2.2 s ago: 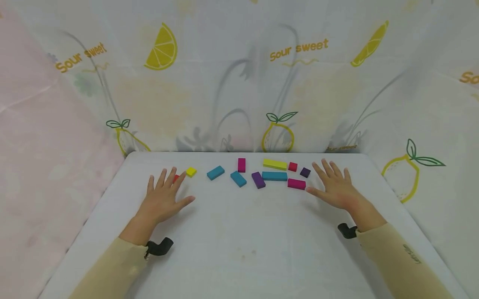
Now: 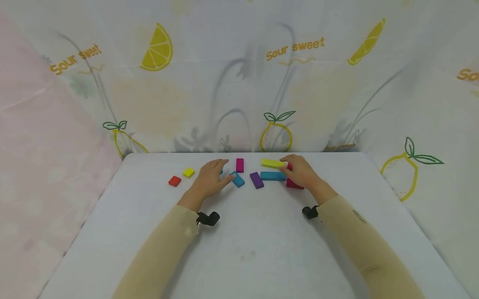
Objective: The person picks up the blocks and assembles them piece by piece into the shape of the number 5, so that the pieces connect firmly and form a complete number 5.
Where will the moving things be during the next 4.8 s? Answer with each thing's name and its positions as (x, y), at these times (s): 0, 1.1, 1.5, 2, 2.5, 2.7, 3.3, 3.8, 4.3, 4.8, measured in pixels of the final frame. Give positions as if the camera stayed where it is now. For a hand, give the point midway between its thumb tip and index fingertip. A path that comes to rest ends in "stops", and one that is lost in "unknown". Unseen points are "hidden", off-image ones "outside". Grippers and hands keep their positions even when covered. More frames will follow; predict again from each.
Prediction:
long yellow block: (273, 164) (273, 164) (272, 164) (272, 165) (266, 166) (263, 166) (257, 168) stops
left hand: (227, 168) (236, 164) (236, 164) (238, 164) (238, 168) stops
right hand: (276, 165) (271, 163) (271, 163) (270, 164) (265, 165) (262, 165) (254, 167) (253, 168) (262, 166) (261, 166)

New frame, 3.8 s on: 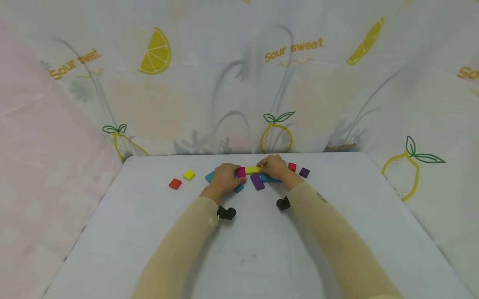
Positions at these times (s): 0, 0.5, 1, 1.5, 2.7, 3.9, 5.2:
small crimson square block: (292, 167) (292, 167) (292, 167) (292, 167) (291, 167) (281, 168) (271, 169)
right hand: (254, 169) (262, 168) (261, 167) (261, 167) (288, 165) (279, 169) (269, 169)

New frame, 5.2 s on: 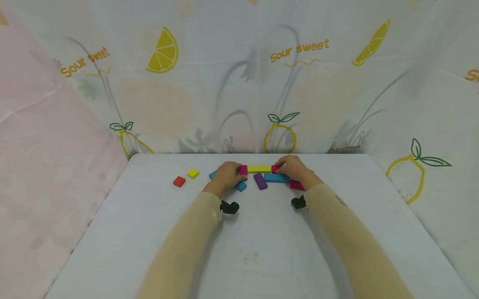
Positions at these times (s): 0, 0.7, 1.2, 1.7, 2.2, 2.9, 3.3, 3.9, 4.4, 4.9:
purple rectangular block: (260, 181) (260, 181) (260, 181) (260, 181) (260, 181) (260, 181) (260, 181) (258, 186) (254, 190) (249, 191)
long blue block: (276, 178) (276, 178) (276, 178) (276, 178) (276, 178) (276, 178) (276, 178) (275, 182) (273, 186) (270, 189)
left hand: (240, 171) (240, 171) (240, 171) (240, 171) (240, 171) (252, 179) (255, 180) (253, 186) (249, 190) (244, 190)
right hand: (272, 169) (272, 169) (271, 169) (272, 169) (273, 167) (275, 175) (277, 177) (275, 181) (274, 186) (270, 189)

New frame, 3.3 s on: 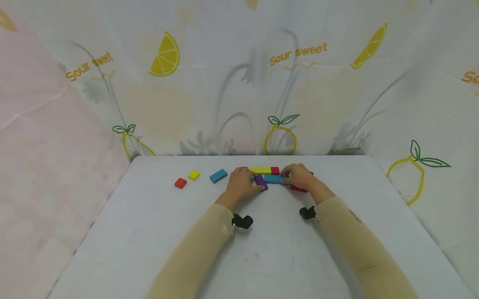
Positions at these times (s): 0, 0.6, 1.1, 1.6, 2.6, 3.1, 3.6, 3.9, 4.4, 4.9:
purple rectangular block: (260, 183) (259, 187) (255, 191) (250, 192) (243, 190) stops
long blue block: (276, 179) (275, 183) (273, 187) (270, 190) (263, 192) stops
left hand: (256, 182) (254, 187) (250, 192) (245, 192) (238, 190) (238, 189) stops
right hand: (277, 178) (276, 183) (274, 188) (271, 191) (265, 192) stops

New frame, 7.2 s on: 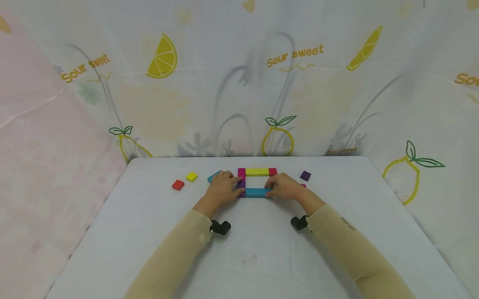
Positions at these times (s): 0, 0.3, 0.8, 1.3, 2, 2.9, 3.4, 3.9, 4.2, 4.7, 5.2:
right hand: (261, 193) (261, 194) (261, 194) (262, 195) (265, 196) (268, 192) (287, 182) (302, 177) stops

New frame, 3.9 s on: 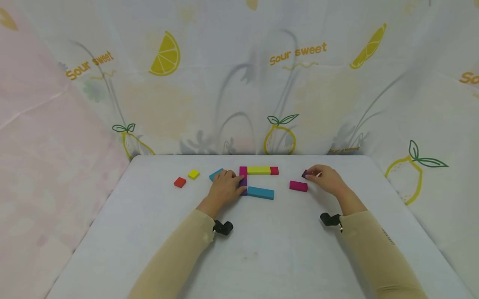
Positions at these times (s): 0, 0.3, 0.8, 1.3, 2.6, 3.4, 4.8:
small dark purple square block: (305, 174) (307, 174) (306, 174) (307, 174) (302, 180) (292, 190) (279, 195)
right hand: (303, 176) (306, 173) (306, 175) (306, 176) (301, 181) (289, 191) (278, 195)

